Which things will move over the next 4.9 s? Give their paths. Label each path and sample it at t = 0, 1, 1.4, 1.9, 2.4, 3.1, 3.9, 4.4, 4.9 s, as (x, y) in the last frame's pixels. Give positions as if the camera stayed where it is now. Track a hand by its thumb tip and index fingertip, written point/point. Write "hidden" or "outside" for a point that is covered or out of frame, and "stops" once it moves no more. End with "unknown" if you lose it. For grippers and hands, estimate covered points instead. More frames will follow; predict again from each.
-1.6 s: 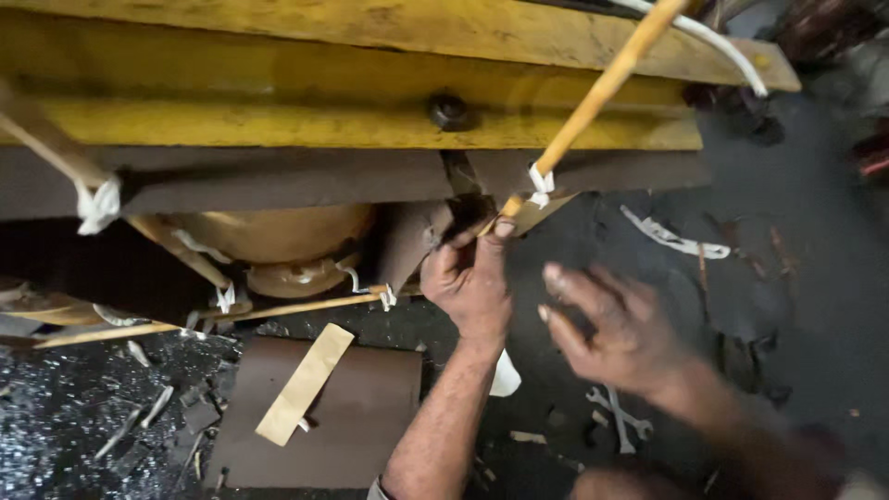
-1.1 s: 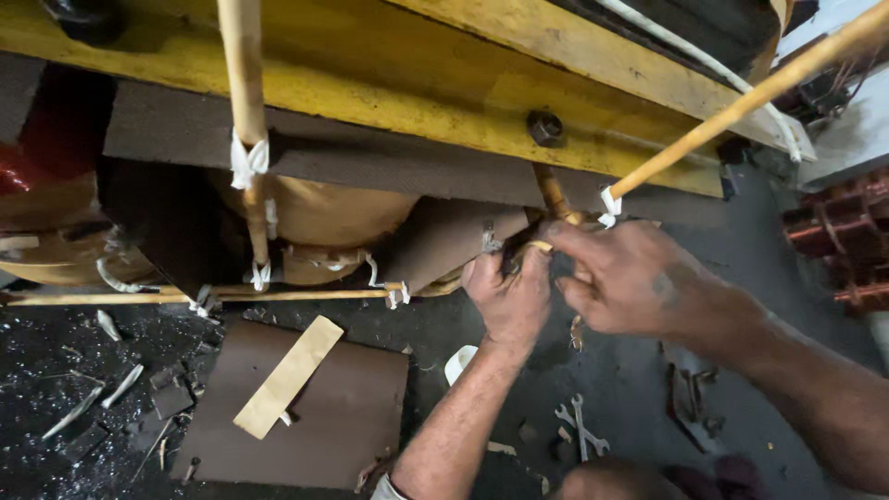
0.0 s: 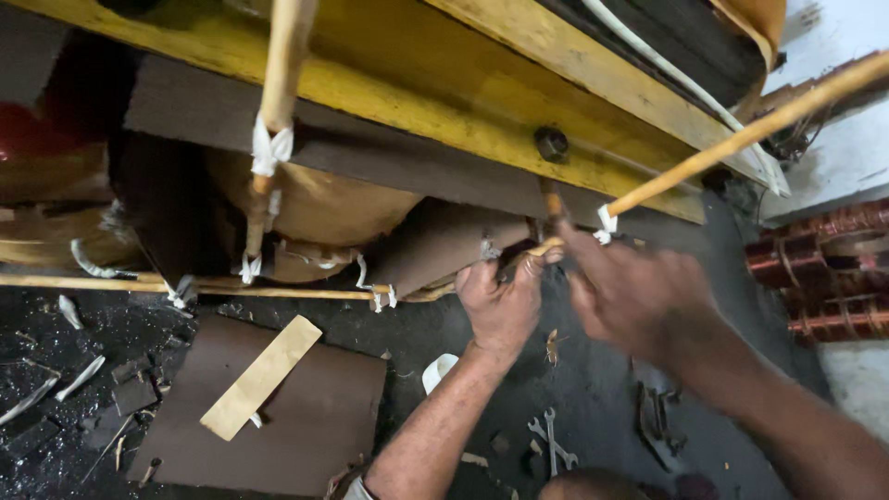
tan insulating paper strip: (261, 378) (261, 378) (261, 378) (261, 378) (261, 378) hidden hidden (302, 395) (295, 460)
left hand: (538, 252)/(525, 240) (522, 233)/(524, 230) (503, 233)/(505, 227) (545, 292)/(507, 230) (508, 273)/(490, 223) (517, 310)/(516, 220) (537, 274)/(515, 254) (372, 446)/(348, 406) (299, 464)/(309, 439)
right hand: (578, 289)/(563, 233) (533, 246)/(529, 239) (524, 242)/(528, 234) (503, 265)/(502, 245) (505, 298)/(521, 256) (542, 329)/(562, 278) (435, 360)/(429, 342) (340, 396)/(336, 358) (333, 419)/(338, 395)

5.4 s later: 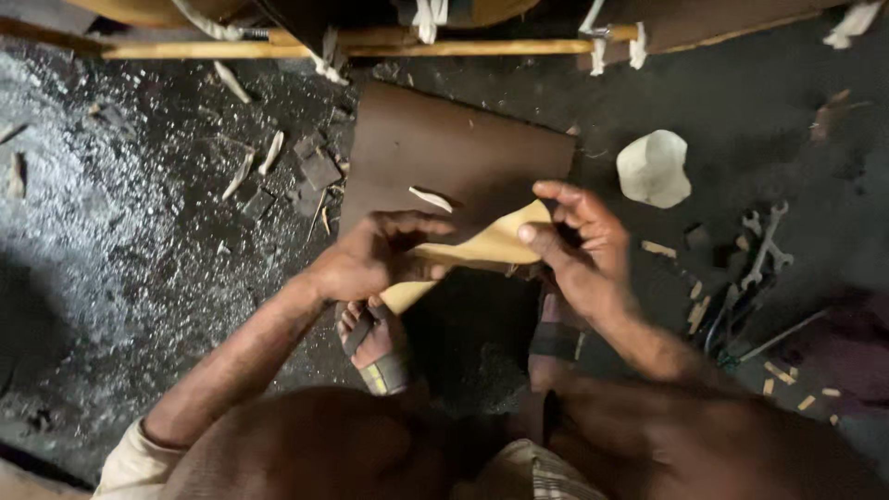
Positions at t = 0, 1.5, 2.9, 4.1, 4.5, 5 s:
tan insulating paper strip: (472, 253) (466, 244) (439, 220) (544, 232) (593, 228) (514, 237)
left hand: (440, 269)/(452, 239) (393, 250)/(370, 267) (561, 228)/(568, 204) (587, 248)/(588, 236) (479, 205)/(479, 195) (531, 271)/(546, 265)
right hand: (532, 231)/(546, 187) (530, 235)/(548, 239) (575, 224)/(595, 193) (602, 245)/(634, 201) (672, 232)/(700, 175) (620, 261)/(642, 214)

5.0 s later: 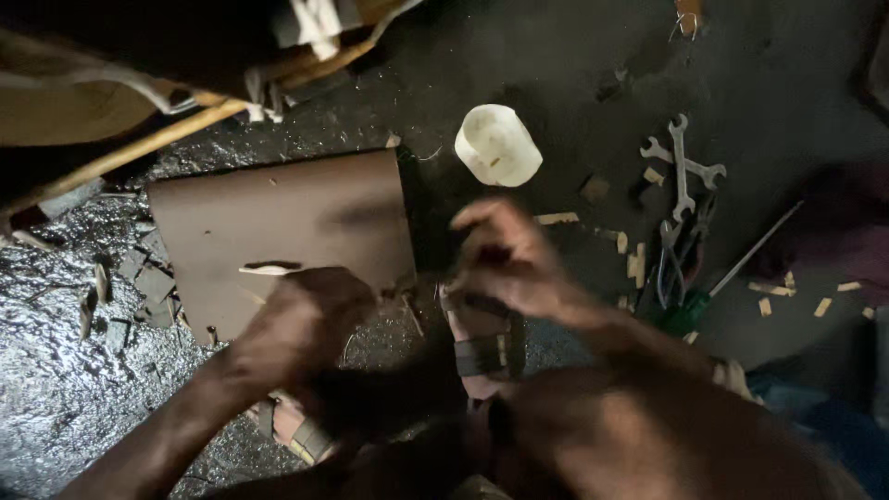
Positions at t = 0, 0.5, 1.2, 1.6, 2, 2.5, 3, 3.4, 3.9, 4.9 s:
tan insulating paper strip: (324, 288) (268, 318) (300, 269) (303, 302) (330, 318) (326, 291) (319, 261) (298, 228) (279, 133) (312, 145)
left hand: (361, 314)/(374, 303) (270, 295)/(282, 285) (290, 243)/(310, 237) (298, 278)/(316, 242) (332, 279)/(355, 244) (325, 253)/(340, 231) (296, 217)/(303, 195) (280, 207)/(285, 183) (285, 130)/(278, 100) (292, 118)/(292, 108)
right hand: (458, 268)/(460, 211) (475, 175)/(483, 161) (409, 220)/(401, 194) (338, 240)/(287, 244) (382, 288)/(304, 274) (386, 225)/(309, 227) (190, 131)/(174, 77) (192, 141)/(174, 82) (291, 177)/(268, 136) (323, 143)/(315, 96)

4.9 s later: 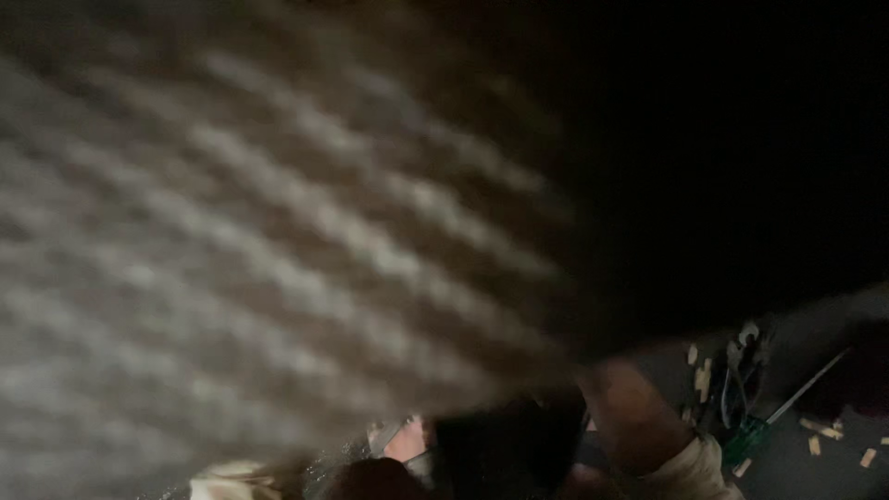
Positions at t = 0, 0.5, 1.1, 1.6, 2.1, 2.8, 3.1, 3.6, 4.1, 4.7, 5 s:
tan insulating paper strip: (504, 238) (503, 242) (510, 252) (524, 243) (509, 217) (489, 183) (481, 204) (480, 212) (478, 181) (493, 180) (478, 153)
left hand: (475, 210)/(470, 201) (490, 211)/(485, 196) (495, 196)/(496, 188) (496, 202)/(503, 182) (491, 188)/(496, 191) (495, 202)/(486, 182) (486, 220)/(475, 231) (461, 212)/(466, 215) (496, 196)/(480, 170) (484, 166)/(486, 195) (473, 174)/(476, 173)
right hand: (500, 235)/(512, 202) (492, 229)/(489, 217) (508, 255)/(498, 239) (524, 206)/(506, 187) (512, 260)/(515, 197) (504, 245)/(496, 163) (510, 238)/(499, 163) (508, 202)/(495, 181) (497, 193)/(500, 179) (522, 252)/(525, 201) (507, 254)/(506, 170)

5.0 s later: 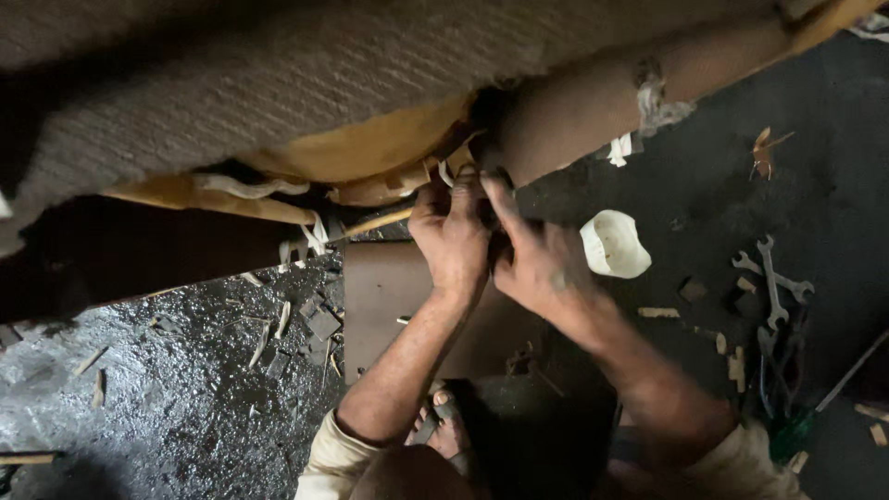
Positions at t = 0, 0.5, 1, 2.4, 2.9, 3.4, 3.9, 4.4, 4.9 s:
tan insulating paper strip: (467, 160) (467, 182) (462, 223) (453, 191) (458, 203) (461, 171) (452, 186) (453, 191) (467, 194)
left hand: (464, 177)/(468, 177) (477, 192)/(474, 188) (443, 215)/(448, 237) (450, 204)/(438, 201) (442, 202)/(451, 209) (464, 174)/(464, 173) (455, 218)/(441, 183) (452, 192)/(443, 192) (446, 192)/(453, 194)
right hand: (505, 247)/(492, 170) (487, 240)/(473, 181) (485, 202)/(470, 181) (475, 243)/(459, 178) (473, 199)/(462, 184) (488, 200)/(484, 165) (470, 244)/(452, 174) (463, 237)/(462, 159) (475, 211)/(471, 192)

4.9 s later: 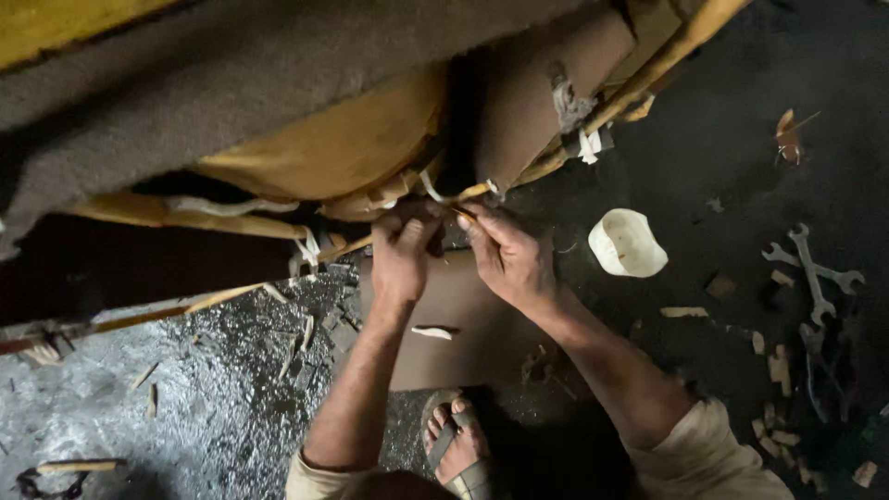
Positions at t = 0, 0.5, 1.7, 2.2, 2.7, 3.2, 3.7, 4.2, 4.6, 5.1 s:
left hand: (443, 204)/(451, 205) (459, 201)/(459, 190) (457, 204)/(444, 198) (454, 204)/(455, 213) (452, 204)/(439, 219) (451, 203)/(451, 197) (423, 233)/(443, 207) (424, 230)/(441, 216) (434, 230)/(452, 206) (429, 236)/(442, 198)
right hand: (471, 219)/(465, 202) (475, 207)/(475, 193) (464, 240)/(460, 192) (602, 264)/(637, 233) (599, 257)/(618, 253) (552, 261)/(592, 228) (467, 241)/(461, 217) (458, 261)/(452, 217) (475, 249)/(469, 190) (456, 261)/(452, 190)

